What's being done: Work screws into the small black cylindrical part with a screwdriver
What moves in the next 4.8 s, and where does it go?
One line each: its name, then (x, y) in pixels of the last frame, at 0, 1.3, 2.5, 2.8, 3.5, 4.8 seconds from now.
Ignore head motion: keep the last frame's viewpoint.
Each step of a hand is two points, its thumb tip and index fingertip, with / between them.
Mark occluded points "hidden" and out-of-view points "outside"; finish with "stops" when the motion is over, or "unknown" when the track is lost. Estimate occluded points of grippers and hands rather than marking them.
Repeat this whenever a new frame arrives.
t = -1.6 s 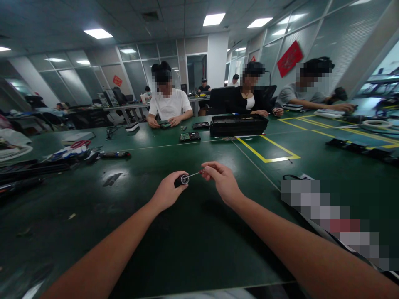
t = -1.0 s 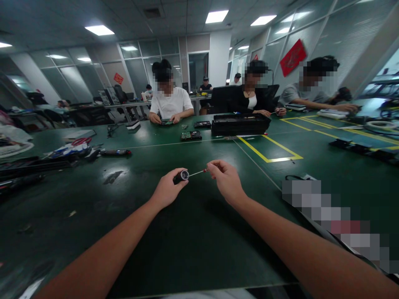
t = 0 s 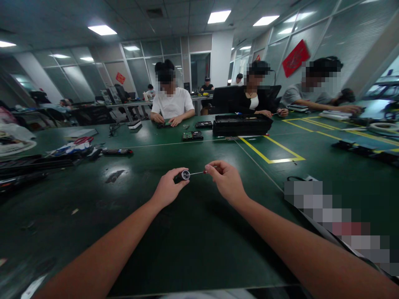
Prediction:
small red-handled screwdriver: (204, 172) (203, 175) (206, 170) (213, 168) (205, 173) (205, 175)
right hand: (206, 166)/(206, 168) (206, 170)/(200, 166) (210, 165)/(209, 166) (219, 158)/(217, 162) (204, 170)/(207, 174) (208, 169)/(202, 163)

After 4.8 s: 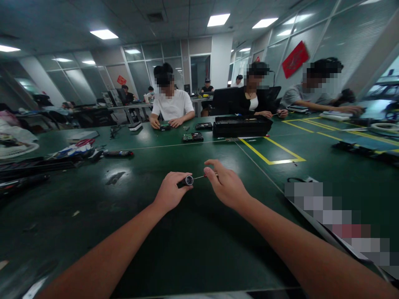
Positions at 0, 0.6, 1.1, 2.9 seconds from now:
small red-handled screwdriver: (205, 176) (213, 169) (208, 171) (219, 158)
right hand: (208, 171)/(203, 165) (220, 159)/(219, 164) (212, 165)/(210, 168) (219, 160)/(214, 154)

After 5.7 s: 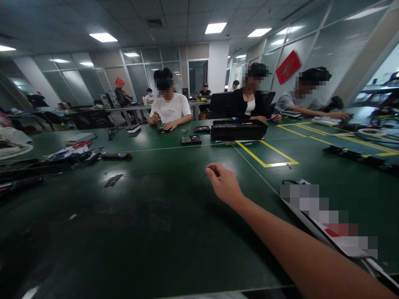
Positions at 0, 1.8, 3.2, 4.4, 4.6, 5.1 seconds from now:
small red-handled screwdriver: (208, 169) (208, 170) (206, 176) (202, 180) stops
small black cylindrical part: hidden (60, 190) (188, 186) (182, 182) stops
right hand: (207, 170)/(205, 170) (203, 173)/(202, 170) (208, 171)/(206, 171) (203, 173)/(200, 179) (203, 175)/(198, 170) (202, 175)/(199, 172)

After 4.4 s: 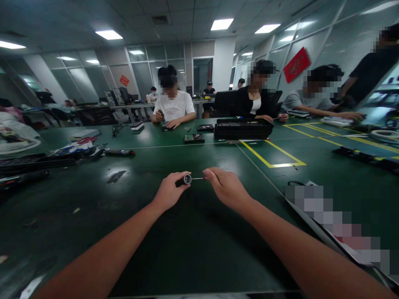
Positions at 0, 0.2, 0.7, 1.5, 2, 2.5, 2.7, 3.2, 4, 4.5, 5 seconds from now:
small red-handled screwdriver: (204, 179) (204, 179) (204, 180) (205, 177) (208, 171) (210, 171) (208, 172) (204, 177) (206, 179) (207, 178) (213, 171)
right hand: (205, 172)/(202, 177) (206, 174)/(200, 169) (205, 174)/(201, 170) (210, 173)/(204, 169) (213, 165)/(210, 169) (215, 164)/(212, 166) (213, 165)/(211, 168) (206, 176)/(204, 175) (208, 171)/(205, 178) (210, 171)/(204, 168) (221, 161)/(218, 166)

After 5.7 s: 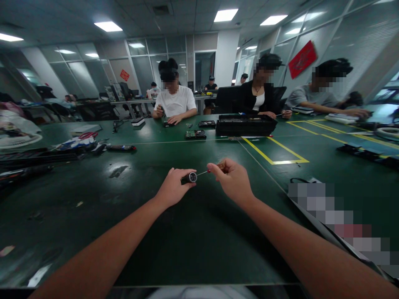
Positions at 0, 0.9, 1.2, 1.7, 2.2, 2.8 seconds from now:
small red-handled screwdriver: (208, 171) (208, 174) (207, 173) (217, 167) (222, 156) (220, 162)
small black cylindrical part: (190, 178) (189, 178) (188, 178) (188, 175) (186, 167) (214, 193)
small round end cap: hidden hidden hidden (196, 180) (217, 192) hidden
left hand: (193, 183)/(196, 171) (193, 184)/(197, 173) (192, 183)/(196, 173) (191, 179)/(196, 170) (191, 171)/(191, 164) (220, 199)/(219, 188)
right hand: (209, 165)/(213, 171) (212, 167)/(206, 165) (210, 168)/(206, 165) (224, 157)/(223, 163) (225, 156)/(223, 153) (224, 157)/(222, 160)

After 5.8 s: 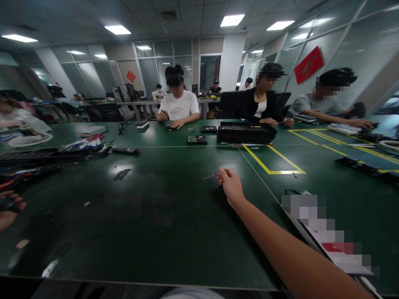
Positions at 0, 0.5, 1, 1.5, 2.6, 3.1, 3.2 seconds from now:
small red-handled screwdriver: (216, 175) (216, 175) (218, 178) (219, 180) (208, 177) stops
small black cylindrical part: hidden hidden (137, 162) (191, 184) (188, 183) stops
right hand: (219, 168)/(217, 172) (218, 168)/(217, 173) (221, 166)/(220, 174) (222, 170)/(221, 173) (212, 171)/(210, 174) (210, 175)/(207, 176) (212, 172)/(207, 177)

